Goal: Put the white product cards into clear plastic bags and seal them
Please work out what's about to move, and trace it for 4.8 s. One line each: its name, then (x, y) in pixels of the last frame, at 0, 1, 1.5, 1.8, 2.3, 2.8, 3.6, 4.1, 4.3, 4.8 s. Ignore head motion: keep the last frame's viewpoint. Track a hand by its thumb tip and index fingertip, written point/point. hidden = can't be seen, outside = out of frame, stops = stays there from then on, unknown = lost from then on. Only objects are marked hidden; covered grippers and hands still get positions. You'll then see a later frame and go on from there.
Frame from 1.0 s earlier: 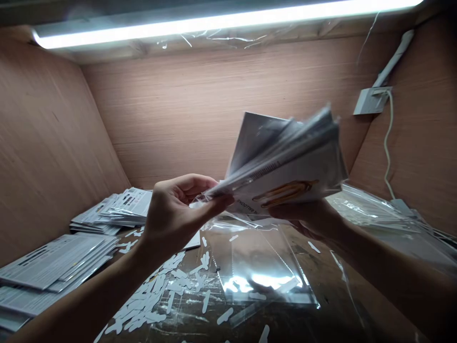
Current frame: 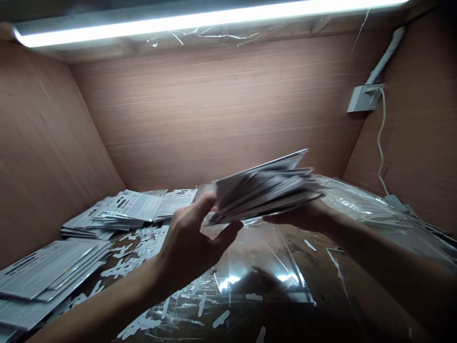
stack of white balloon product cards: (263, 189) (217, 172) (213, 178) (214, 177) (266, 156) (262, 164) (266, 172) (259, 180) (254, 181) (252, 172)
clear plastic bag: (232, 212) (243, 217) (245, 217) (246, 214) (252, 206) (246, 212) (253, 214) (251, 216) (250, 215) (257, 201)
left hand: (238, 225)/(235, 201) (222, 200)/(209, 181) (214, 208)/(205, 187) (218, 217)/(220, 204) (229, 212)/(218, 221) (205, 183)/(209, 176) (228, 207)/(222, 209) (233, 206)/(211, 164) (246, 188)/(216, 145) (239, 173)/(220, 160)
right hand: (266, 221)/(265, 202) (256, 222)/(255, 182) (248, 233)/(253, 189) (250, 228)/(254, 190) (268, 186)/(263, 172) (266, 189)/(259, 177) (267, 193)/(261, 180) (257, 209)/(253, 188) (255, 206)/(252, 186) (266, 211)/(259, 192)

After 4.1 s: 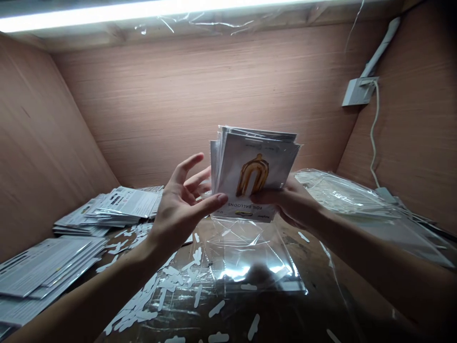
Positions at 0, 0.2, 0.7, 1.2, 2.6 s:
stack of white balloon product cards: (251, 173) (247, 175) (245, 166) (241, 202) (269, 247)
clear plastic bag: (244, 210) (243, 208) (250, 195) (244, 212) (281, 259)
left hand: (225, 199)/(204, 158) (238, 181)/(209, 138) (232, 167)/(212, 154) (250, 222)/(255, 180) (255, 283)/(261, 282)
right hand: (250, 202)/(246, 182) (248, 199)/(245, 180) (259, 204)/(253, 186) (259, 202)/(251, 196) (314, 252)/(290, 228)

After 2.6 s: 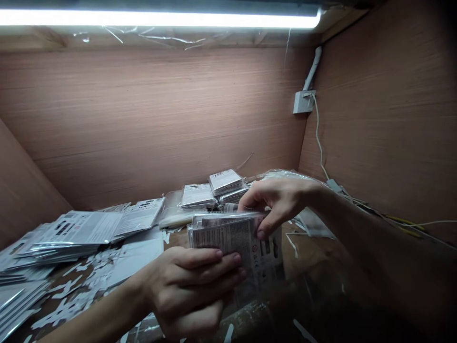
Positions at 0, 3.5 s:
bagged bundle of white cards: (226, 181) (183, 224)
right hand: (266, 253)/(251, 233) (216, 230)/(210, 202)

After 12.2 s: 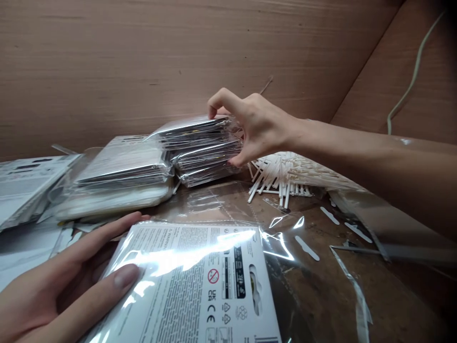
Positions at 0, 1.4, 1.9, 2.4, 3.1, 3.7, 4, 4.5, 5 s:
bagged bundle of white cards: (196, 131) (189, 105) (190, 115) (196, 130) hidden hidden hidden hidden hidden
right hand: (230, 159)/(211, 120) (223, 142)/(207, 95) (229, 147)/(210, 101) (230, 169)/(219, 124) unknown

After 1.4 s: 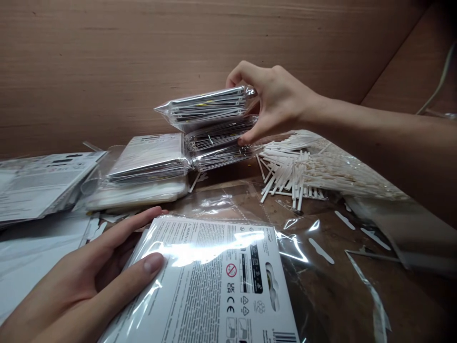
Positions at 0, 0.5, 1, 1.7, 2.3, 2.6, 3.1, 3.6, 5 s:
bagged bundle of white cards: (207, 107) (207, 114) (213, 128) (177, 116) stops
right hand: (240, 142)/(227, 97) (245, 147)/(229, 103) (247, 169)/(236, 125) unknown

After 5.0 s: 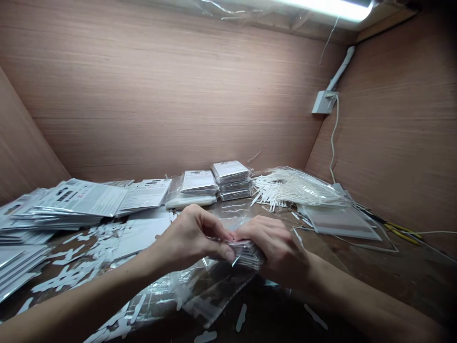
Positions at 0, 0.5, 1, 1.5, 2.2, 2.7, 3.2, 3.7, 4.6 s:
stack of white balloon product cards: (239, 252) (235, 249) (235, 240) (231, 240) (232, 236) (233, 239) (238, 240) (235, 245) (239, 253)
clear plastic bag: (220, 278) (225, 277) (238, 253) (230, 265) (234, 255) (235, 262) (242, 263) (229, 281) (231, 291)
left hand: (240, 261)/(235, 248) (223, 271)/(231, 245) (221, 261)/(223, 249) (220, 259)/(224, 240) (215, 245)/(217, 236) unknown
right hand: (239, 253)/(235, 245) (244, 249)/(238, 240) (245, 242)/(239, 225) (246, 238)/(241, 215) (247, 231)/(246, 222) (247, 234)/(245, 224) (244, 242)/(242, 216) (240, 251)/(234, 242) (238, 254)/(234, 248)

